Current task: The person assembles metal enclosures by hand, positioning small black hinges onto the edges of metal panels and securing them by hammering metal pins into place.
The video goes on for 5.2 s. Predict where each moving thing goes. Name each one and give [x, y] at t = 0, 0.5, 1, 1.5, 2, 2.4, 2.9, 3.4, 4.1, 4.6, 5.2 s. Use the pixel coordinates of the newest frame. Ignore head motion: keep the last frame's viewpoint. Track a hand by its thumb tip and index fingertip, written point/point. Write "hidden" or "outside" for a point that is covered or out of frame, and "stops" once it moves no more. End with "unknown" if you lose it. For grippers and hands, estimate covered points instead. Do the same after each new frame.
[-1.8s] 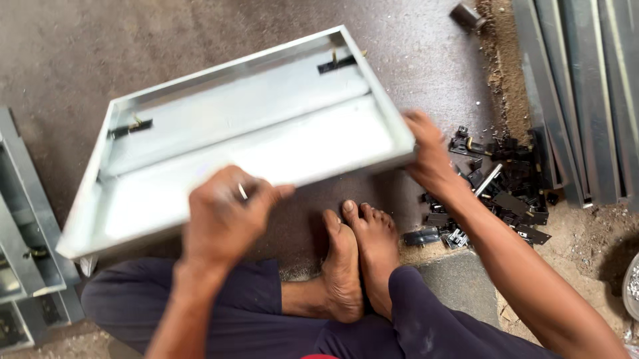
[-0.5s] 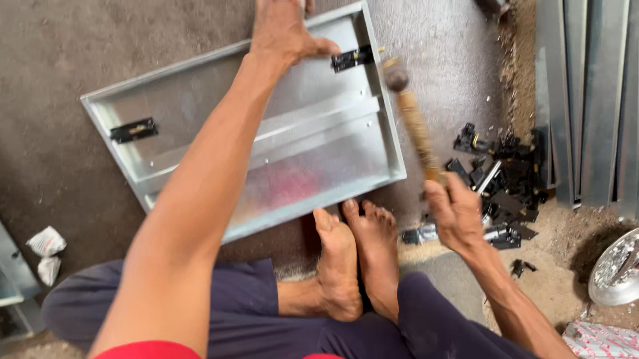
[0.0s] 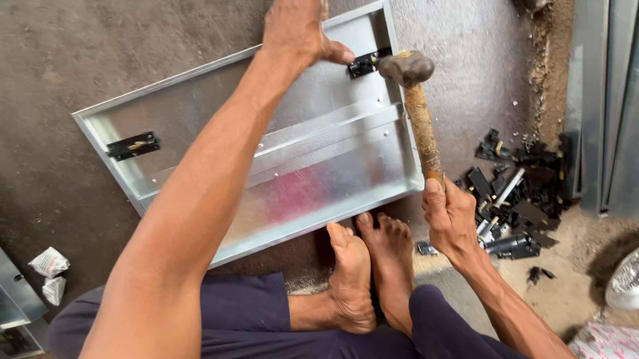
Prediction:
metal tray panel: [255, 140] [247, 133] [246, 134] [250, 134] [259, 138] [262, 140] [250, 131] [166, 248] hidden hidden hidden
wooden-handled hammer: [421, 130] [402, 126] [424, 125] [394, 127] [450, 135] [414, 178] [455, 208] hidden hidden hidden [481, 173]
left hand: [347, 56]/[316, 12] [347, 52]/[316, 12] [343, 49]/[312, 11] [340, 58]/outside [340, 51]/outside [342, 48]/outside [351, 54]/[323, 44] [167, 315]/[170, 299] unknown
right hand: [428, 178]/[424, 196] [418, 177]/[416, 196] [426, 182]/[423, 199] [417, 170]/[414, 196] [450, 165]/[432, 171] [425, 201]/[424, 220] [408, 180]/[415, 166] [326, 287]/[309, 273] outside [267, 110]/[277, 95] [439, 210]/[454, 194]

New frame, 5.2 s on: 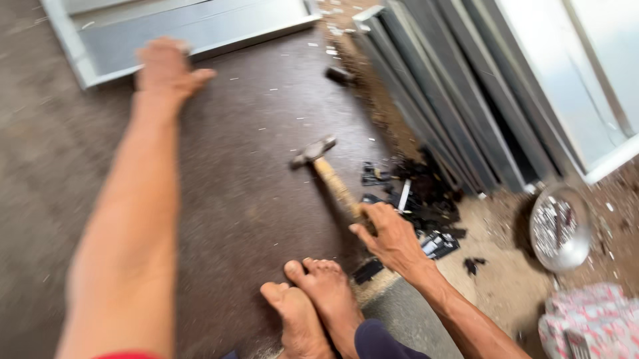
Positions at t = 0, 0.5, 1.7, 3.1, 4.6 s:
metal tray panel: [180, 20] [115, 230] [108, 234] stops
wooden-handled hammer: [337, 189] [326, 207] [326, 207] [326, 207] [295, 201]
black hinge with brass pin: hidden hidden [214, 230] [227, 203] [234, 195]
short metal punch: hidden [144, 311] [192, 250] [204, 227] [224, 204]
left hand: [216, 73]/[187, 57] [176, 293]/[151, 296] [207, 240]/[205, 236] [228, 214]/[221, 206] [236, 201]/[230, 202]
right hand: [356, 229]/[364, 212] [410, 184]/[413, 175] [374, 163]/[381, 162] [245, 206]/[253, 199] [299, 231]/[320, 238]

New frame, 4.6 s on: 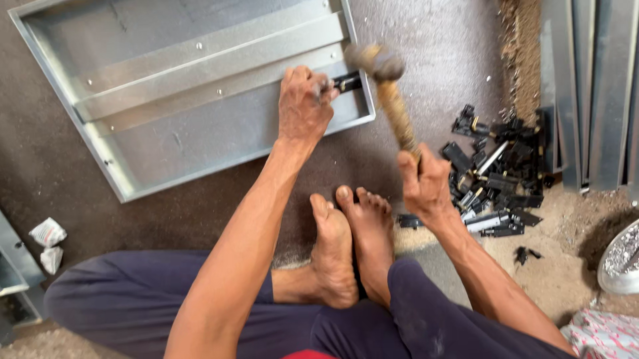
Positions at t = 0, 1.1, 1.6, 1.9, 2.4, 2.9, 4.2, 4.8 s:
wooden-handled hammer: [397, 118] [573, 120] [442, 147] [430, 161] [435, 133] [429, 115] [426, 142] [419, 121]
thin steel rod punch: [492, 158] hidden [359, 49] [346, 42] [361, 56] [364, 69] [446, 163] [446, 163]
thick dark steel cylinder: outside outside outside outside outside outside [357, 60] [370, 61]
black hinge with brass pin: [345, 83] [365, 81] stops
left hand: [333, 92]/[327, 90] [495, 158]/[493, 156] [358, 55]/[358, 42] [355, 44]/[355, 41] [365, 66]/[370, 56] [364, 65]/[368, 57] [359, 66]/[370, 49] [361, 69]/[372, 49]
right hand: [399, 152]/[412, 167] [567, 174]/[543, 194] [459, 192]/[454, 211] [443, 200]/[444, 219] [451, 177]/[442, 193] [456, 161]/[455, 177] [441, 179]/[441, 202] [435, 155]/[436, 173]

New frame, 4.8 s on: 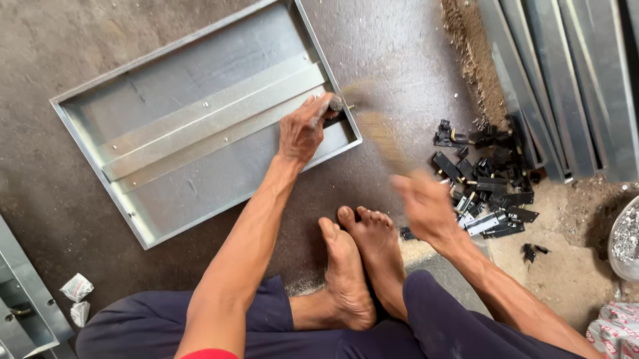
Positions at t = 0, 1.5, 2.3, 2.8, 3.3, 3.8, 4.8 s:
metal tray panel: [210, 120] [214, 122] [203, 125] [192, 129] [194, 126] [190, 126] [197, 125]
wooden-handled hammer: [387, 148] [440, 205] [436, 188] [434, 177] [369, 153] [381, 148] [376, 153]
thick dark steel cylinder: [335, 104] [427, 41] stops
left hand: [330, 112]/[334, 94] [334, 165]/[304, 124] [307, 149]/[288, 141] [304, 157]/[295, 152] [308, 159]/[300, 153] [307, 158]/[301, 152] [314, 158]/[305, 151]
right hand: [402, 175]/[410, 191] [458, 121]/[461, 121] [350, 164]/[361, 124] [440, 207]/[446, 200] [382, 185]/[388, 201] [385, 186]/[392, 206] [387, 186]/[392, 206]

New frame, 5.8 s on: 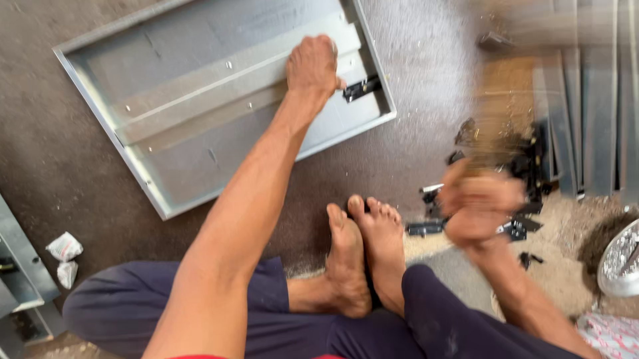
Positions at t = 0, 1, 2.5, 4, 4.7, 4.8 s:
metal tray panel: [230, 92] [195, 98] [208, 140] [225, 101] stops
wooden-handled hammer: [499, 120] [413, 163] [413, 163] [413, 163] [414, 170] [414, 171]
black hinge with brass pin: hidden hidden hidden [328, 28] [344, 12] [346, 8]
short metal punch: hidden hidden [269, 188] [269, 74] [293, 62] [294, 60]
left hand: [346, 82]/[324, 74] [302, 162]/[287, 148] [300, 208]/[281, 197] [303, 70]/[297, 54] [320, 56]/[316, 42] [320, 55]/[316, 40]
right hand: [452, 196]/[436, 204] [384, 197]/[390, 180] [524, 141]/[524, 145] [335, 62]/[342, 59] [362, 89]/[372, 76] [399, 133]/[417, 116]

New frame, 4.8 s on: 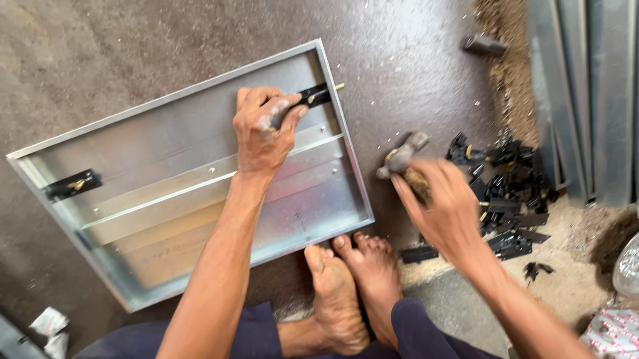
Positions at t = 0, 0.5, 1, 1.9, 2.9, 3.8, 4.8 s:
wooden-handled hammer: [424, 189] [410, 158] [380, 120] [512, 137] [588, 122] [415, 161] [600, 122]
thin steel rod punch: [422, 217] [422, 217] [432, 213] [452, 205] [326, 84] [408, 121] [408, 121]
thick dark steel cylinder: [483, 46] [483, 46] [483, 46] [483, 46] [483, 46] [458, 48] [320, 77]
black hinge with brass pin: [313, 97] [312, 112] [305, 119] [323, 118] stops
left hand: [304, 108]/[297, 96] [302, 115]/[294, 105] [305, 117]/[294, 117] [425, 209]/[437, 200] [321, 85]/[326, 70] [453, 38]/[448, 28] [313, 83]/[319, 60]
right hand: [397, 184]/[414, 164] [424, 211]/[426, 201] [387, 180]/[399, 195] [519, 221]/[502, 237] [514, 209]/[489, 229] [439, 206]/[438, 228] [515, 201]/[484, 209]

